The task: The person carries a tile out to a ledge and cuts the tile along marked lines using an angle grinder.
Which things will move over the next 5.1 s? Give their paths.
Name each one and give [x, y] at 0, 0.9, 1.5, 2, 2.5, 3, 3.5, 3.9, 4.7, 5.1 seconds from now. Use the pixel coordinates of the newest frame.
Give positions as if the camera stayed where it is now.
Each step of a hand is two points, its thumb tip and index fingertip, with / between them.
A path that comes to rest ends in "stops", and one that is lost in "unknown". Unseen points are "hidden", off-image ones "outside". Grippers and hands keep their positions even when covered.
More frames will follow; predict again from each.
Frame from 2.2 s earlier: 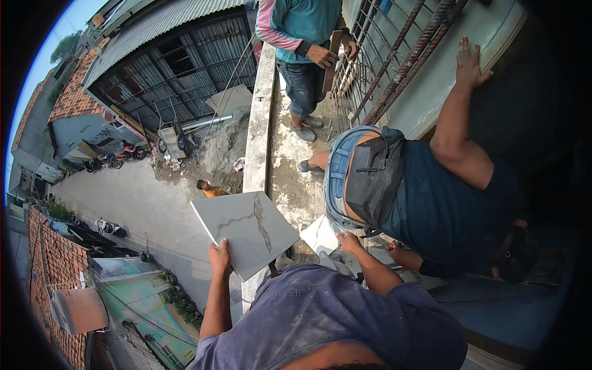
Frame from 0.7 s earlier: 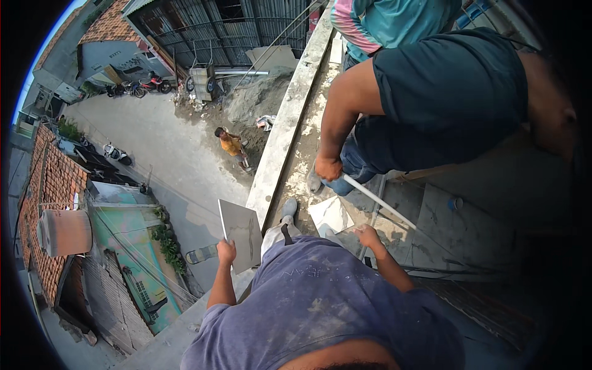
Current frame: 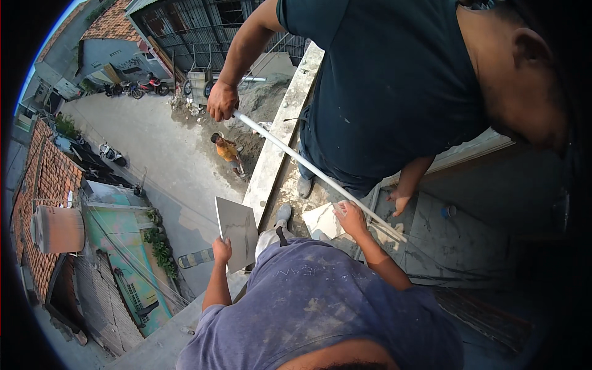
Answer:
white marble-patterned tile: [237, 232] [241, 234] [243, 236] [244, 235] [241, 236] [239, 233] [249, 223] [252, 212] [222, 207] [214, 176]
left hand: [228, 238]/[224, 240] [231, 239]/[226, 241] [233, 242]/[229, 242] [233, 243]/[230, 242] [232, 242]/[227, 243] [227, 237]/[222, 240] [234, 228]/[229, 229] [248, 223]/[245, 225] [223, 230]/[220, 231] [208, 205]/[208, 207]
right hand: [334, 212]/[339, 205] [359, 235]/[363, 232] [379, 241]/[387, 234] [384, 242]/[398, 226] [384, 241]/[399, 227] [358, 229]/[375, 215] [355, 211]/[364, 206] [412, 213]/[420, 210] [266, 110]/[292, 94] [327, 136]/[353, 120]

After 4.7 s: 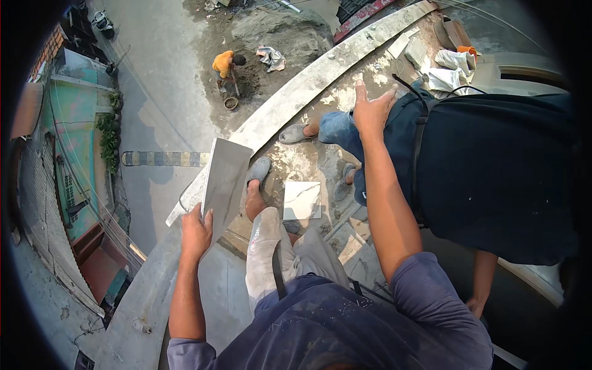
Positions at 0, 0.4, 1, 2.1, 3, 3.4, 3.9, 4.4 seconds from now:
white marble-patterned tile: [225, 188] [225, 153] [333, 72] [423, 52] [408, 54] [411, 53] [410, 53] [419, 52]
blue angle grinder: hidden [416, 83] [416, 83] [416, 83] [416, 83] [416, 83] [411, 87] [422, 71]
left hand: [211, 212]/[204, 208] [203, 174]/[199, 174] [296, 68]/[287, 69] [417, 28]/[412, 30] [406, 40]/[400, 39] [404, 40]/[399, 39] [402, 40]/[400, 40] [417, 58]/[415, 57]
right hand: [357, 84]/[397, 89] [396, 161]/[429, 164] [404, 162]/[423, 164] [443, 78]/[437, 83] [427, 67]/[427, 73] [435, 77]/[436, 83] [404, 85]/[411, 94] [419, 70]/[418, 73]

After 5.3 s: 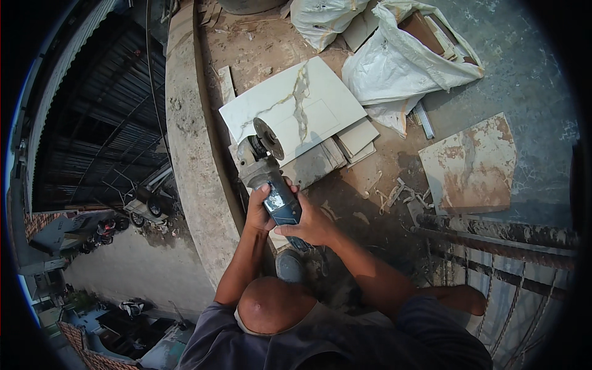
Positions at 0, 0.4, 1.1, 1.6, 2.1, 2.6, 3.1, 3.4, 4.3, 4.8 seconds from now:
blue angle grinder: [275, 191] [306, 172] [313, 162] [288, 190] [253, 211] [249, 226] [252, 225] [250, 213] [265, 158] [266, 161]
left hand: [269, 182]/[283, 174] [288, 198]/[312, 168] [338, 223]/[308, 182] [285, 183]/[289, 175] [227, 204]/[253, 189] [242, 214]/[259, 201] [243, 213]/[263, 209] [233, 197]/[266, 197] [273, 152]/[260, 149] [275, 156]/[260, 148]
right hand: [280, 228]/[291, 196] [300, 208]/[305, 188] [303, 178]/[318, 160] [288, 217]/[287, 189] [275, 262]/[270, 222] [267, 271]/[258, 230] [267, 271]/[266, 232] [263, 254]/[271, 221] [272, 193]/[290, 167] [268, 194]/[285, 172]

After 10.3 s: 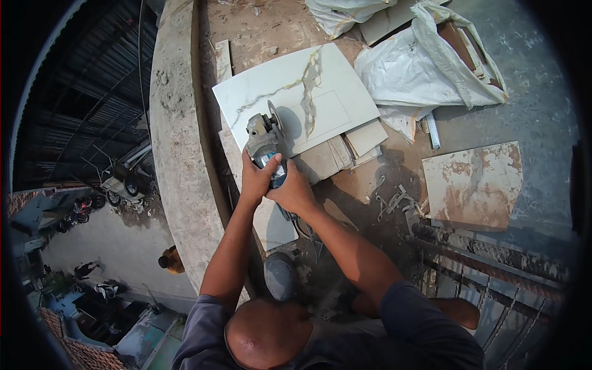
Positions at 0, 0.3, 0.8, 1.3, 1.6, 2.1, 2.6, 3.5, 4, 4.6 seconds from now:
blue angle grinder: [266, 155] [264, 152] [265, 155] [267, 157] [267, 159] [269, 163] [271, 166] [274, 172] stops
left hand: [281, 156]/[260, 143] [275, 152]/[259, 143] [275, 154]/[261, 145] [277, 156]/[263, 147] [279, 157]/[263, 148] [280, 161]/[264, 152] [282, 165]/[267, 156] [285, 170]/[270, 160] stops
right hand: [268, 191]/[286, 168] [269, 191]/[285, 167] [271, 193]/[287, 168] [272, 195]/[287, 172] [273, 197]/[289, 173] [275, 200]/[290, 177] [277, 205]/[294, 174] [280, 207]/[294, 185] [281, 210]/[296, 187] unknown

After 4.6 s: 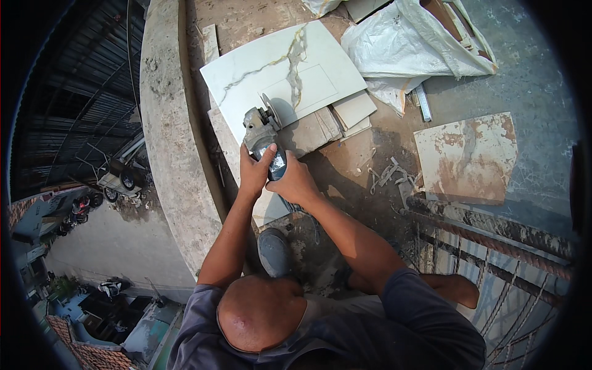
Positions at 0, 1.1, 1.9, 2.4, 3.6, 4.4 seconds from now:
left hand: [274, 146]/[260, 137] [269, 138]/[245, 128] [272, 140]/[245, 130] stops

